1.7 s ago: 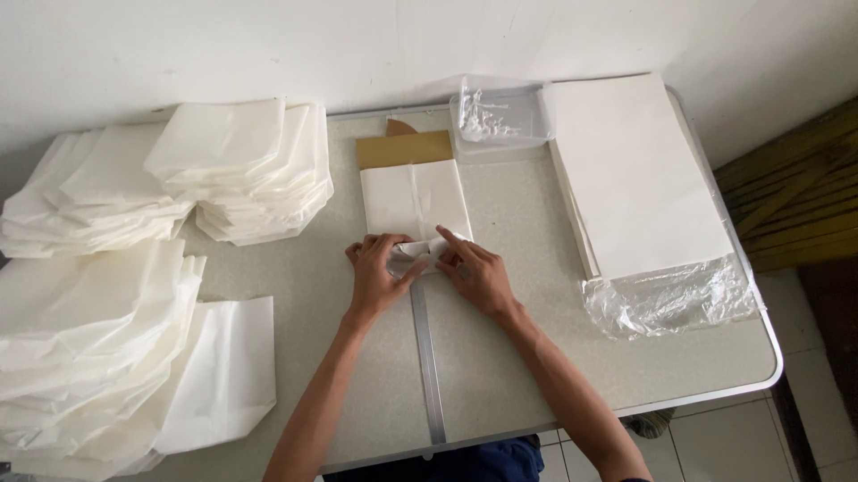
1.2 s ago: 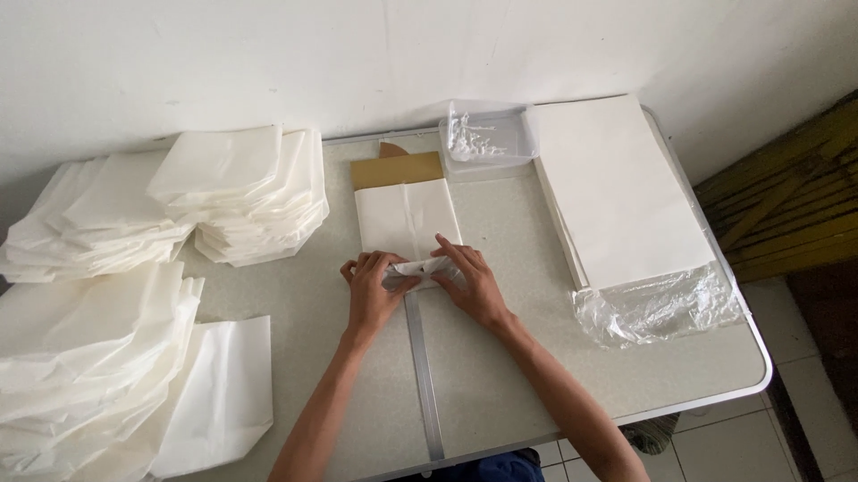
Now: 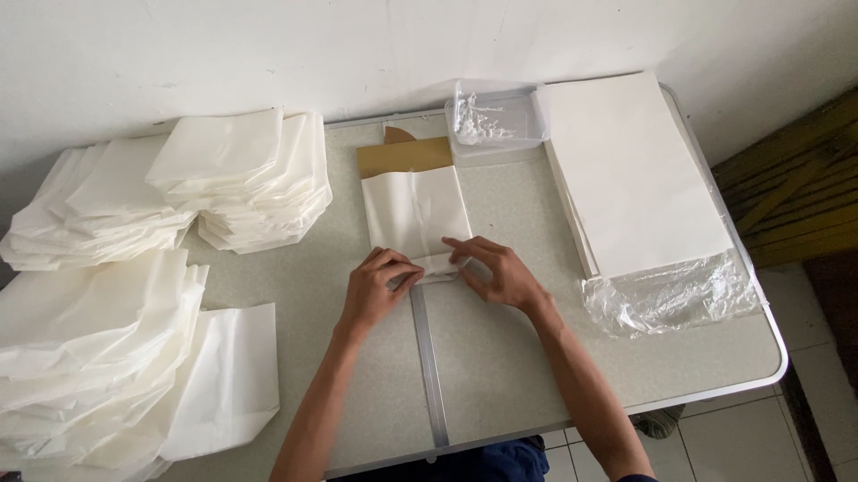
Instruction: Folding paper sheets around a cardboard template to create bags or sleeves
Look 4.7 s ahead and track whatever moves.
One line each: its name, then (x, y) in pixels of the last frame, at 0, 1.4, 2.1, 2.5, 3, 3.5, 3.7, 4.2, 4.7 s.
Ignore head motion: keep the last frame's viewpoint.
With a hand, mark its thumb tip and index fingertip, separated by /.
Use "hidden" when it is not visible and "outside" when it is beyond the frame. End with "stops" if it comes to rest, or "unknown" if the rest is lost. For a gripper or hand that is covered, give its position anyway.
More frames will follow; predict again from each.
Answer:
yellow-brown cardboard template: (405, 158) (404, 121) (400, 118) (397, 124) (389, 120) (366, 228) (371, 248) (355, 262) (363, 264)
folded white paper bag: (417, 222) (422, 207) (421, 204) (413, 214) (407, 212) (447, 233) (452, 243) (437, 242) (442, 245)
left hand: (420, 275)/(419, 271) (407, 257)/(397, 252) (404, 260)/(394, 244) (428, 276)/(393, 233) (430, 277)/(399, 236) (352, 247)/(344, 223) (396, 260)/(373, 233) (372, 243)/(359, 241) (376, 245)/(363, 238)
right hand: (457, 271)/(442, 247) (478, 241)/(493, 199) (483, 240)/(493, 204) (465, 251)/(479, 209) (452, 261)/(472, 207) (502, 225)/(528, 187) (509, 221)/(530, 189) (499, 228)/(506, 195) (509, 224)/(519, 193)

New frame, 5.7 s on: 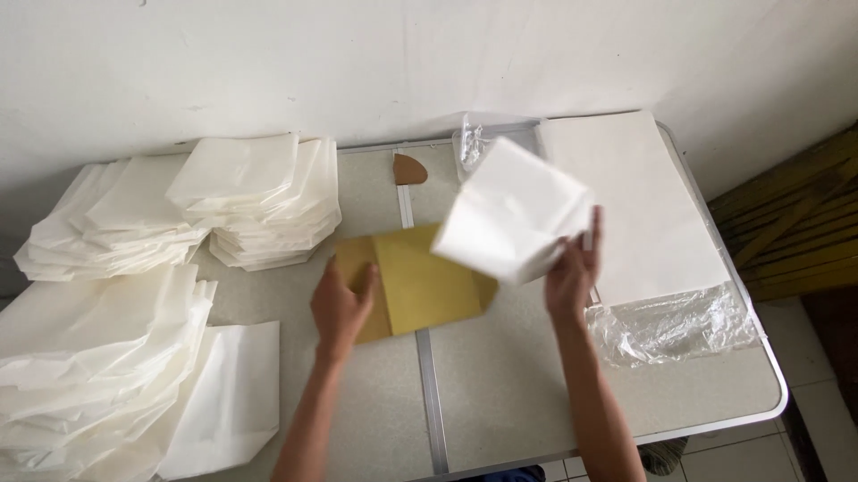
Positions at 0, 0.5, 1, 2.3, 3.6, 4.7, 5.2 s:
yellow-brown cardboard template: (413, 284) (441, 312) (441, 312) (441, 312) (449, 289) (395, 274) (416, 264)
folded white paper bag: (512, 212) (425, 234) (432, 247) (261, 158) stops
white paper sheet: (634, 205) (634, 205) (634, 205) (634, 205) (636, 195) (490, 255) (435, 347)
left hand: (379, 267)/(347, 260) (420, 292)/(420, 280) (377, 273)/(405, 280) (409, 281)/(411, 284) (476, 347)/(473, 297) (279, 271)/(295, 272) (345, 225)/(353, 231)
right hand: (566, 240)/(600, 212) (476, 286)/(488, 235) (481, 265)/(488, 223) (335, 154)/(343, 131) (604, 219)/(622, 193) (453, 331)/(444, 313) (471, 269)/(474, 221)

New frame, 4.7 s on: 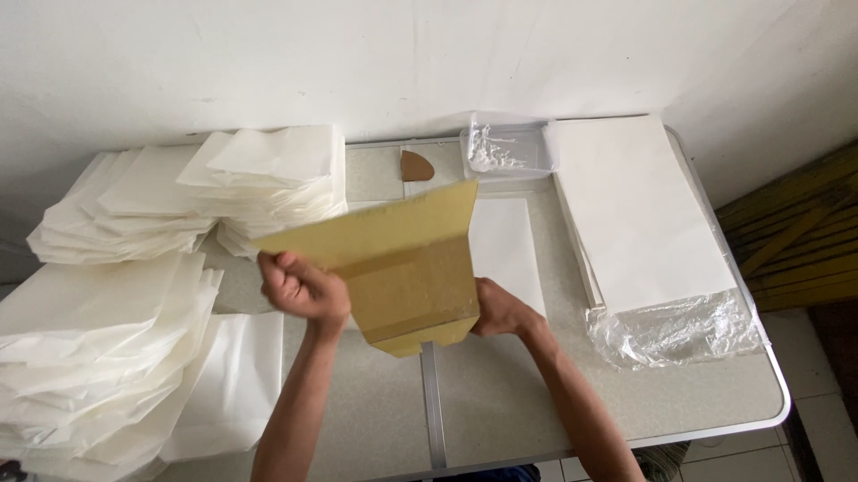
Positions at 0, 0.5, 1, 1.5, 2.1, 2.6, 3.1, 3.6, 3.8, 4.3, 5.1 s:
yellow-brown cardboard template: (399, 268) (419, 260) (430, 259) (427, 259) (428, 251) (427, 252) (428, 250) (424, 248) (424, 249) (426, 249) (431, 252)
white paper sheet: (493, 254) (434, 339) stops
left hand: (285, 264)/(300, 265) (350, 221)/(358, 228) (371, 266)/(366, 245) (375, 266)/(371, 240) (394, 268)/(378, 247) (393, 267)/(378, 245) (393, 267)/(378, 244) (394, 270)/(378, 247) (394, 269)/(379, 247) (395, 270)/(379, 247) (447, 315)/(445, 276)
right hand: (455, 329)/(447, 311) (474, 268)/(478, 220) (485, 259)/(500, 207) (486, 264)/(491, 214) (488, 258)/(485, 220) (476, 261)/(481, 223) (474, 263)/(480, 223) (474, 262)/(480, 222) (474, 263)/(481, 221) (474, 263)/(479, 224) (482, 263)/(482, 224)

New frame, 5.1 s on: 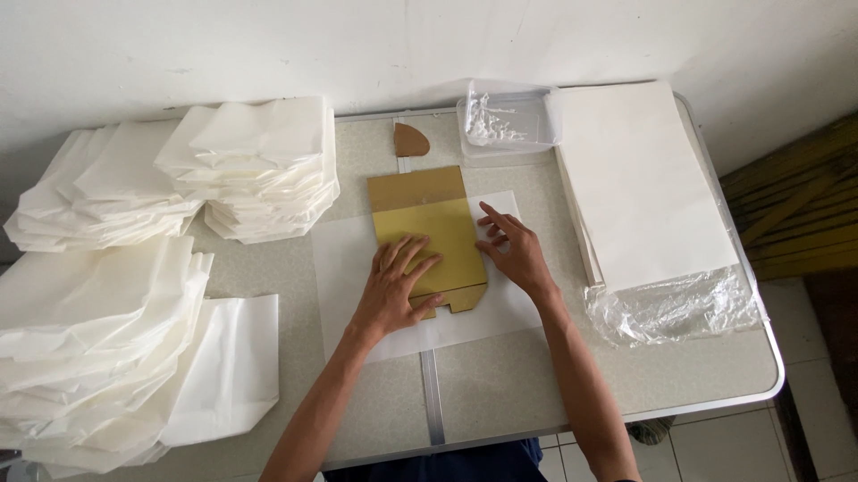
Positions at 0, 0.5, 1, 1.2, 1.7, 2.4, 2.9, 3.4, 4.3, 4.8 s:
white paper sheet: (430, 327) (430, 327) (430, 327) (430, 327) (430, 327) (418, 323) (412, 322) (408, 323) (428, 321) (434, 320)
left hand: (445, 298)/(442, 258) (401, 258)/(378, 228) (402, 259)/(380, 223) (399, 259)/(379, 222) (441, 270)/(436, 233) (424, 251)/(443, 240) (427, 250)/(431, 227) (411, 246)/(379, 216) (421, 257)/(397, 219) (420, 256)/(399, 219)
right hand: (481, 245)/(481, 205) (476, 247)/(478, 208) (476, 248)/(481, 208) (474, 250)/(478, 212) (474, 250)/(475, 211) (492, 240)/(532, 180) (454, 247)/(454, 209) (478, 237)/(492, 200) (512, 240)/(535, 203) (516, 237)/(559, 193)

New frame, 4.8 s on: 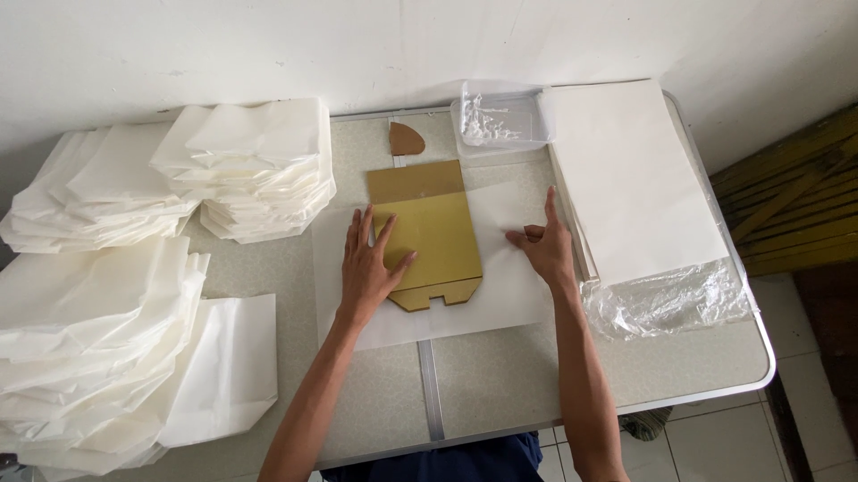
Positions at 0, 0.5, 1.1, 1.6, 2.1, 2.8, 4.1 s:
left hand: (417, 253)/(395, 218) (415, 252)/(416, 234) (420, 256)/(421, 240) (428, 259)/(429, 238) (449, 214)/(453, 212) (454, 212)/(460, 202) (438, 272)/(433, 234)
right hand: (511, 234)/(553, 190) (508, 227)/(540, 185) (440, 260)/(436, 220) (443, 260)/(442, 220) (450, 260)/(466, 204) (460, 212)/(497, 152) (489, 294)/(487, 243)

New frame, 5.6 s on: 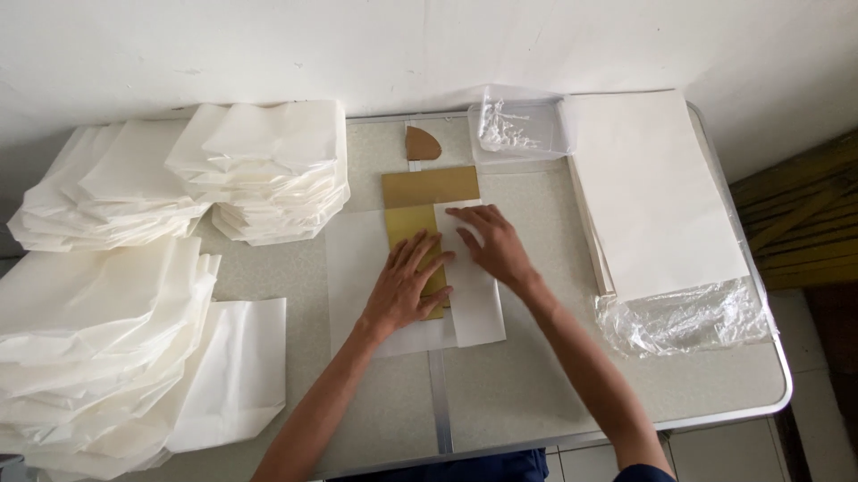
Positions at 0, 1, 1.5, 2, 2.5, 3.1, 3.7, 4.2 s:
left hand: (454, 288)/(453, 256) (453, 284)/(450, 253) (458, 299)/(440, 249) stops
right hand: (461, 230)/(450, 210) (465, 225)/(443, 201) (463, 236)/(441, 228) (471, 233)/(437, 206) (474, 247)/(468, 211) (475, 245)/(475, 204) (504, 160)/(501, 144) (503, 153)/(501, 135)

